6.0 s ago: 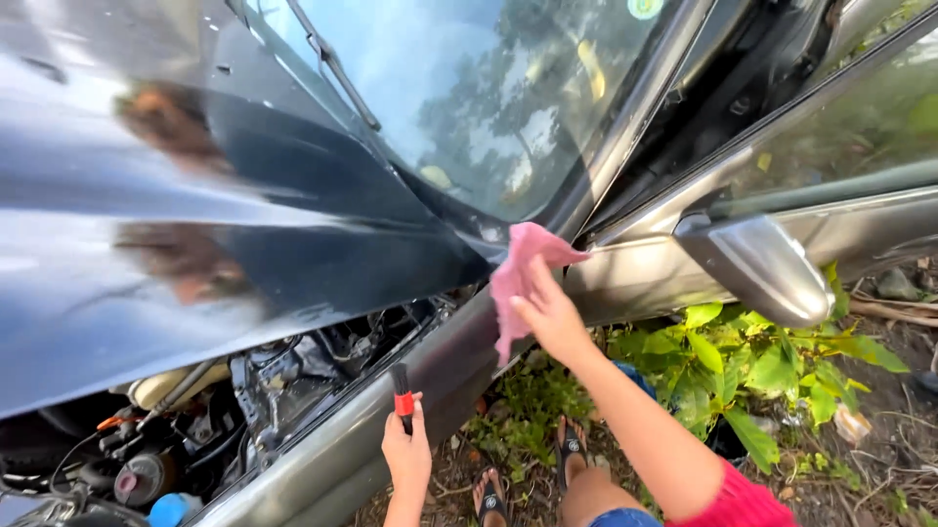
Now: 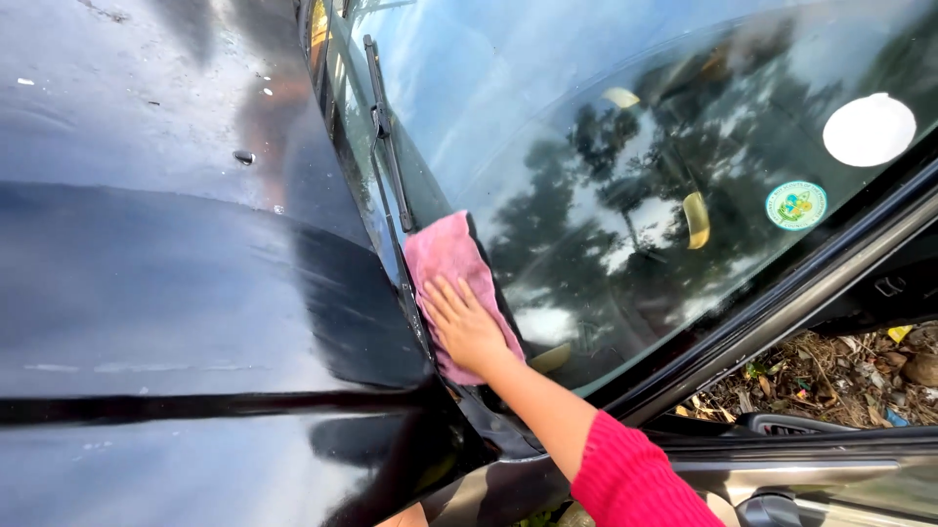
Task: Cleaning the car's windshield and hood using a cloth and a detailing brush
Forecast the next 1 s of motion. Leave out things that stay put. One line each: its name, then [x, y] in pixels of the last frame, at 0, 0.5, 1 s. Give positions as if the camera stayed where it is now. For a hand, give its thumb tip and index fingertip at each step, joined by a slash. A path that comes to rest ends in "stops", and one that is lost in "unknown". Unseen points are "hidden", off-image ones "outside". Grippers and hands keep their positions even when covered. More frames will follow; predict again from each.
pink cleaning cloth: [457, 290] [729, 206] [582, 360]
right hand: [436, 329]/[421, 297] [659, 230]/[678, 192] [559, 416]/[554, 361]

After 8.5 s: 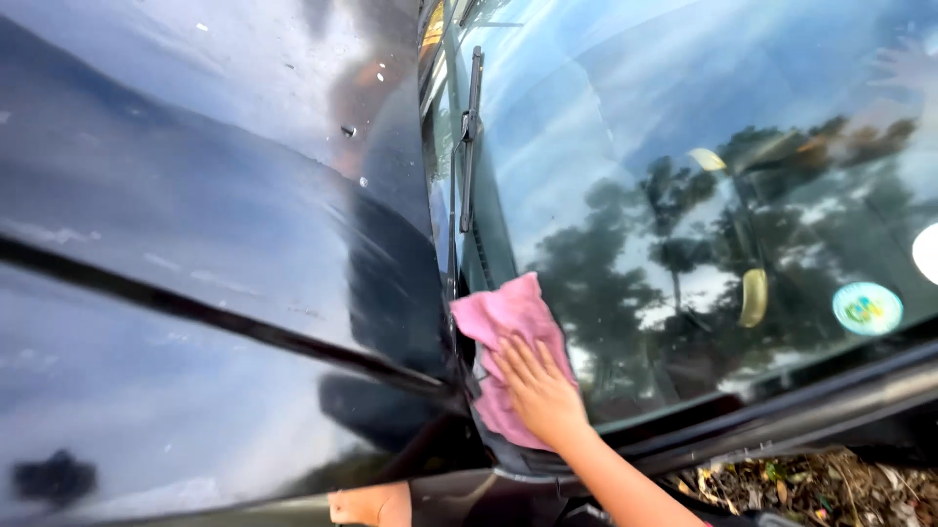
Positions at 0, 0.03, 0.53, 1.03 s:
pink cleaning cloth: [514, 356] [528, 366] [508, 421] [424, 373]
red and black detailing brush: [338, 524] [338, 524] [315, 478] outside
right hand: [510, 384]/[496, 349] [524, 393]/[511, 357] [535, 391]/[520, 387] [402, 418]/[400, 372]

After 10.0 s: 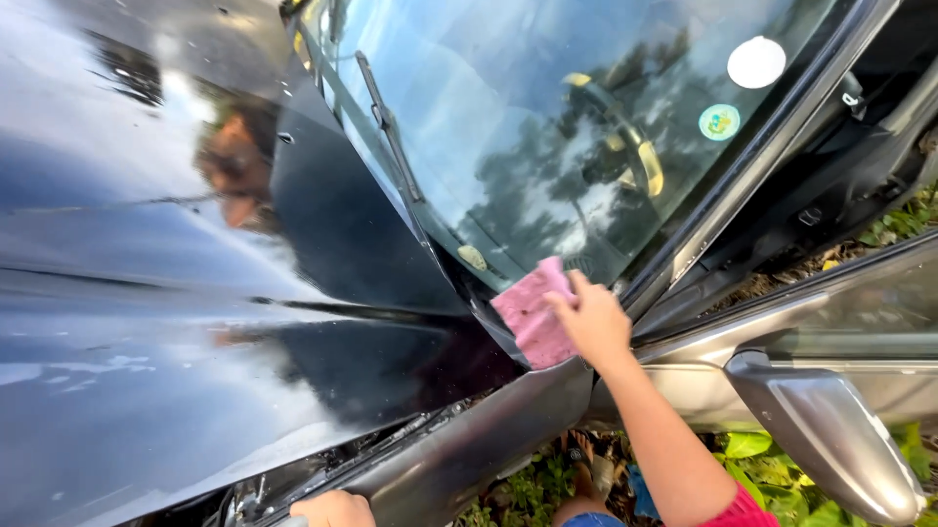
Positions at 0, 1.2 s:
pink cleaning cloth: [539, 313] [557, 353]
right hand: [558, 288]/[569, 281] [569, 371]/[560, 341]

